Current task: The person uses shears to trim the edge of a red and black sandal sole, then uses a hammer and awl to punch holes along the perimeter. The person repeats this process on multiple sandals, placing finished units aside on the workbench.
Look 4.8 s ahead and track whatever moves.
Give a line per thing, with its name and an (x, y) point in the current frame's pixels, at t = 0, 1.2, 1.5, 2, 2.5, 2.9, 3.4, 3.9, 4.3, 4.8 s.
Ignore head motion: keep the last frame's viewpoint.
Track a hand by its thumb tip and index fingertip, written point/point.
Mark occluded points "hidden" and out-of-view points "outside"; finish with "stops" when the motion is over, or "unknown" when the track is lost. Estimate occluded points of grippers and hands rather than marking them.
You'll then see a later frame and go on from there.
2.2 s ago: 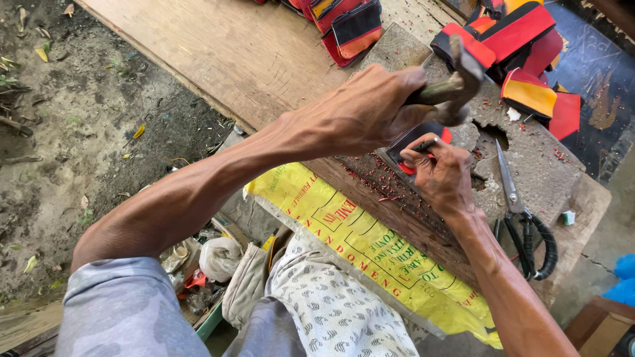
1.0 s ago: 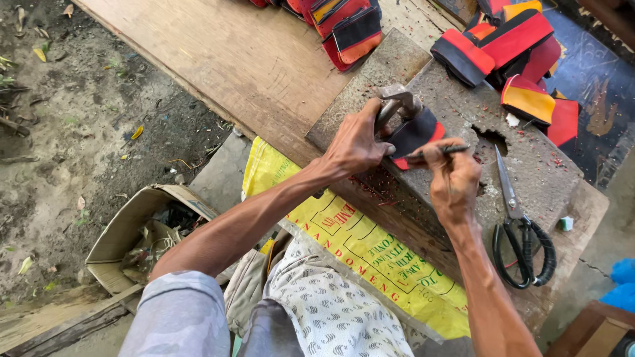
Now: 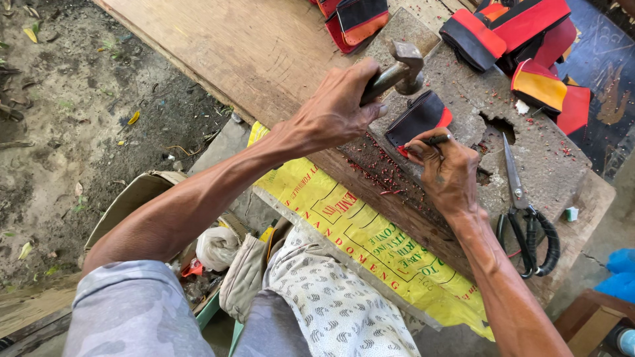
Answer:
claw hammer: (387, 79) (392, 100) (410, 94) (418, 90) (401, 77) (401, 89) (432, 95) (421, 105) (414, 100) (453, 99)
metal hole punch (awl): (432, 141) (434, 133) (442, 124) (436, 143) (432, 138) (426, 139) (422, 137) (430, 138) (437, 138) (430, 140)
red and black sandal piece: (417, 121) (421, 126) (426, 129) (432, 134) (432, 132) (430, 132) (436, 132) (430, 137) (427, 135) (427, 141)
left hand: (386, 108)/(365, 89) (391, 133)/(379, 116) (400, 123)/(398, 96) (399, 119)/(402, 98) (404, 103)/(384, 85) (408, 114)/(386, 100) (441, 108)/(420, 96) (417, 120)/(390, 115) (416, 120)/(388, 110) (444, 124)/(424, 116)
right hand: (412, 139)/(416, 141) (416, 133)/(418, 138) (429, 123)/(433, 133) (424, 139)/(427, 141) (417, 137)/(420, 141) (410, 137)/(417, 141) (407, 140)/(414, 139) (416, 139)/(421, 135) (423, 138)/(424, 143) (417, 142)/(417, 142)

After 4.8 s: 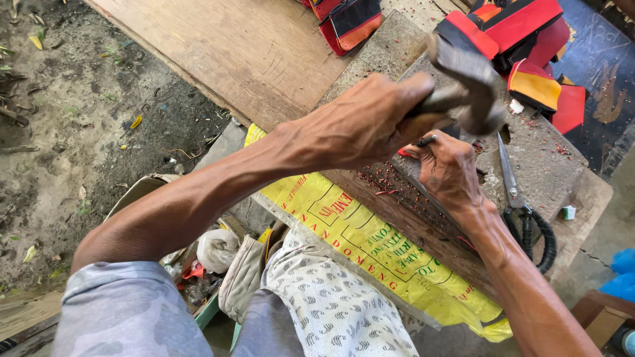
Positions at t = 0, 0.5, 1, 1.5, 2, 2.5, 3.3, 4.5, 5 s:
claw hammer: (443, 99) (429, 119) (383, 111) (384, 94) (392, 83) (396, 79) (455, 40) (403, 84) (433, 122)
metal hole punch (awl): (425, 141) (459, 140) (493, 140) (472, 153) (423, 133) (425, 133) hidden (432, 137) hidden
red and black sandal piece: (422, 142) (409, 153) (423, 147) (413, 144) (404, 139) (405, 138) (406, 155) (407, 137) (409, 157)
left hand: (435, 124)/(416, 117) (410, 130)/(398, 122) (382, 133)/(378, 121) (385, 131)/(382, 104) (386, 107)/(376, 98) (406, 101)/(380, 89) (448, 84)/(441, 70) (402, 105)/(376, 101) (412, 128)/(400, 121)
right hand: (412, 143)/(412, 143) (411, 144)/(416, 144) (483, 129)/(478, 137) (461, 148)/(458, 147) (411, 130)/(411, 134) (409, 131)/(412, 137) (411, 129)/(413, 131) (417, 134)/(418, 139) (416, 141)/(420, 144)

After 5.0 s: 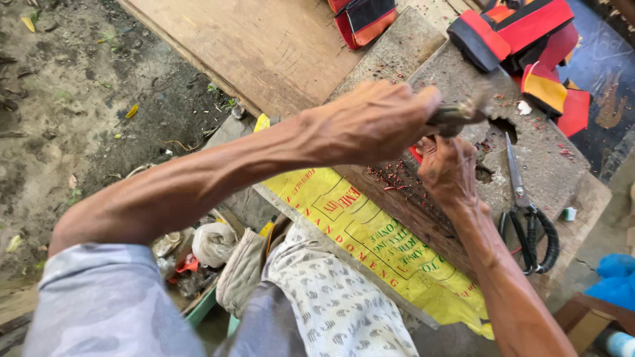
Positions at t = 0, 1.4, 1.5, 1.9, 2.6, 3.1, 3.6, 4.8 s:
claw hammer: (449, 115) (431, 105) (414, 121) (411, 112) (474, 106) (453, 115) (440, 96) (458, 112)
metal hole punch (awl): hidden (451, 134) (455, 139) (450, 141) (446, 139) (451, 139) (456, 139) (459, 147)
red and black sandal piece: (416, 152) (421, 148) (425, 154) (425, 142) (425, 157) (421, 154) (425, 142) (428, 152)
left hand: (427, 121)/(414, 113) (420, 123)/(399, 129) (401, 127)/(384, 131) (405, 119)/(383, 124) (465, 126)/(439, 113) (445, 124)/(426, 126) (437, 114)/(409, 107) (454, 132)/(426, 120)
right hand: (424, 135)/(428, 139) (434, 136)/(436, 143) (441, 134)/(439, 140) (438, 140)/(437, 144) (429, 140)/(434, 146) (429, 143)/(433, 145) (441, 138)/(442, 145) (444, 145)/(442, 149)

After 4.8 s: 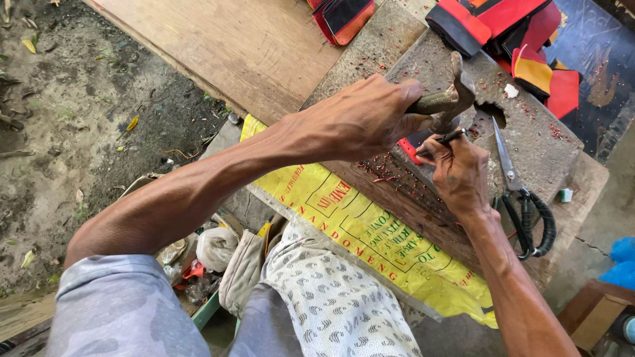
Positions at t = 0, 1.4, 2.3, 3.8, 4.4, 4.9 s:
claw hammer: (433, 103) (442, 99) (547, 37) (386, 93) (398, 93) (392, 70)
metal hole punch (awl): (444, 139) (449, 141) (447, 140) (432, 129) (439, 125) (434, 126)
red and black sandal piece: (415, 146) (417, 144) (418, 152) (417, 118) (426, 120) (424, 121)
left hand: (430, 123)/(404, 114) (440, 118)/(411, 110) (537, 76)/(524, 66) (382, 126)/(382, 104) (392, 125)/(396, 97) (396, 97)/(374, 83)
right hand: (430, 137)/(429, 142) (441, 143)/(436, 149) (428, 145)/(430, 152) (427, 122)/(422, 129) (431, 122)/(427, 129) (422, 122)/(421, 127)

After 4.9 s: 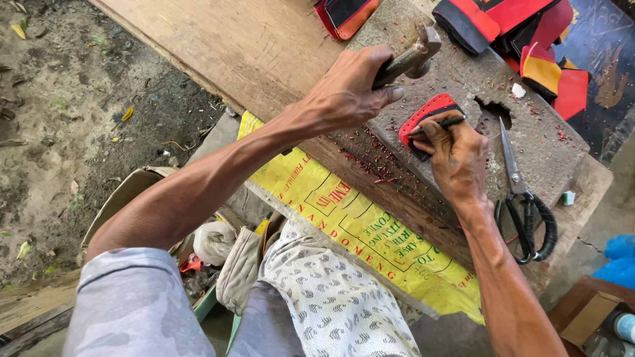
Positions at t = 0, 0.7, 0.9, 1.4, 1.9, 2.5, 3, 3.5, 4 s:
claw hammer: (399, 65) (401, 74) (404, 75) (457, 70) (475, 48) (438, 99) (416, 91) (419, 94) (461, 82)
red and black sandal piece: (430, 119) (431, 119) (430, 119) (419, 134) (418, 137) (410, 140) (421, 130) (418, 132) hidden
left hand: (402, 93)/(380, 79) (403, 101)/(380, 86) (411, 104)/(389, 87) (459, 96)/(435, 77) (450, 89)/(461, 54) (418, 110)/(404, 105) (413, 111)/(391, 100) (416, 115)/(389, 103) (444, 109)/(422, 93)
right hand: (427, 120)/(426, 125) (427, 123)/(426, 128) (424, 123)/(424, 129) (420, 122)/(424, 127) (419, 123)/(424, 128) (416, 127)/(422, 130) (429, 123)/(430, 128) (428, 121)/(429, 122) (417, 128)/(422, 130)

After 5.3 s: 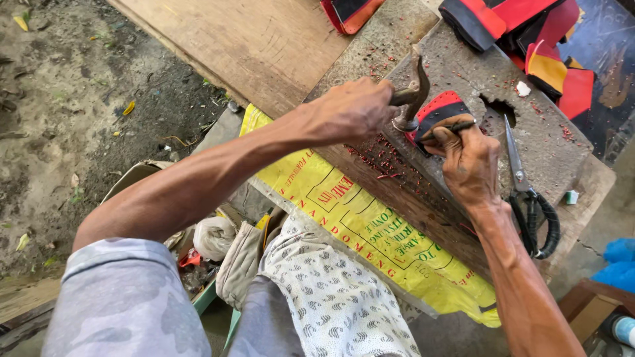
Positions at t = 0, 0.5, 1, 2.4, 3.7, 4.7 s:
claw hammer: (403, 97) (400, 73) (479, 77) (399, 98) (474, 98) (422, 94)
red and black sandal piece: (438, 116) (437, 117) (427, 142) (436, 118) (434, 141) (438, 118)
left hand: (397, 108)/(379, 107) (402, 93)/(375, 88) (471, 104)/(449, 81) (393, 113)/(372, 111) (467, 115)/(447, 105) (415, 109)/(393, 116)
right hand: (438, 127)/(436, 132) (438, 126)/(436, 132) (426, 129)/(428, 127) (444, 129)/(438, 135) stops

